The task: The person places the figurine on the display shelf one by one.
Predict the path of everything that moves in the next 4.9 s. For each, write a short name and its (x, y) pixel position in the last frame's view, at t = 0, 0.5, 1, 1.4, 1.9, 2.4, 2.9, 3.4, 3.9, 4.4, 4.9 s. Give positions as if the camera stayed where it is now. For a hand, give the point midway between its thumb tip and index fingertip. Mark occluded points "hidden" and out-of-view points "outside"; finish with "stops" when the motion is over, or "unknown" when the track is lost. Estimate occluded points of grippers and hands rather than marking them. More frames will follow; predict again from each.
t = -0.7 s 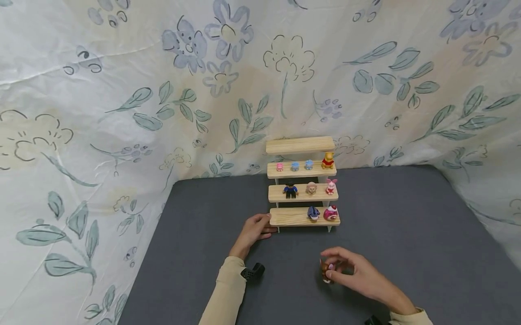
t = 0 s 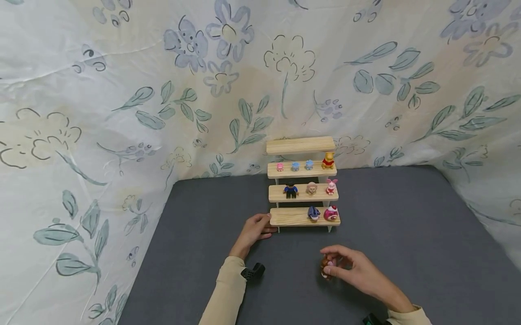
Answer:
small brown figurine: (327, 266) (327, 259) (326, 247) (321, 238) (314, 228) (307, 216) (299, 206) (294, 207) (291, 208) (291, 214) (290, 213)
right hand: (325, 261) (325, 253) (323, 243) (320, 235) (316, 226) (309, 217) (302, 206) (297, 205) (293, 209) stops

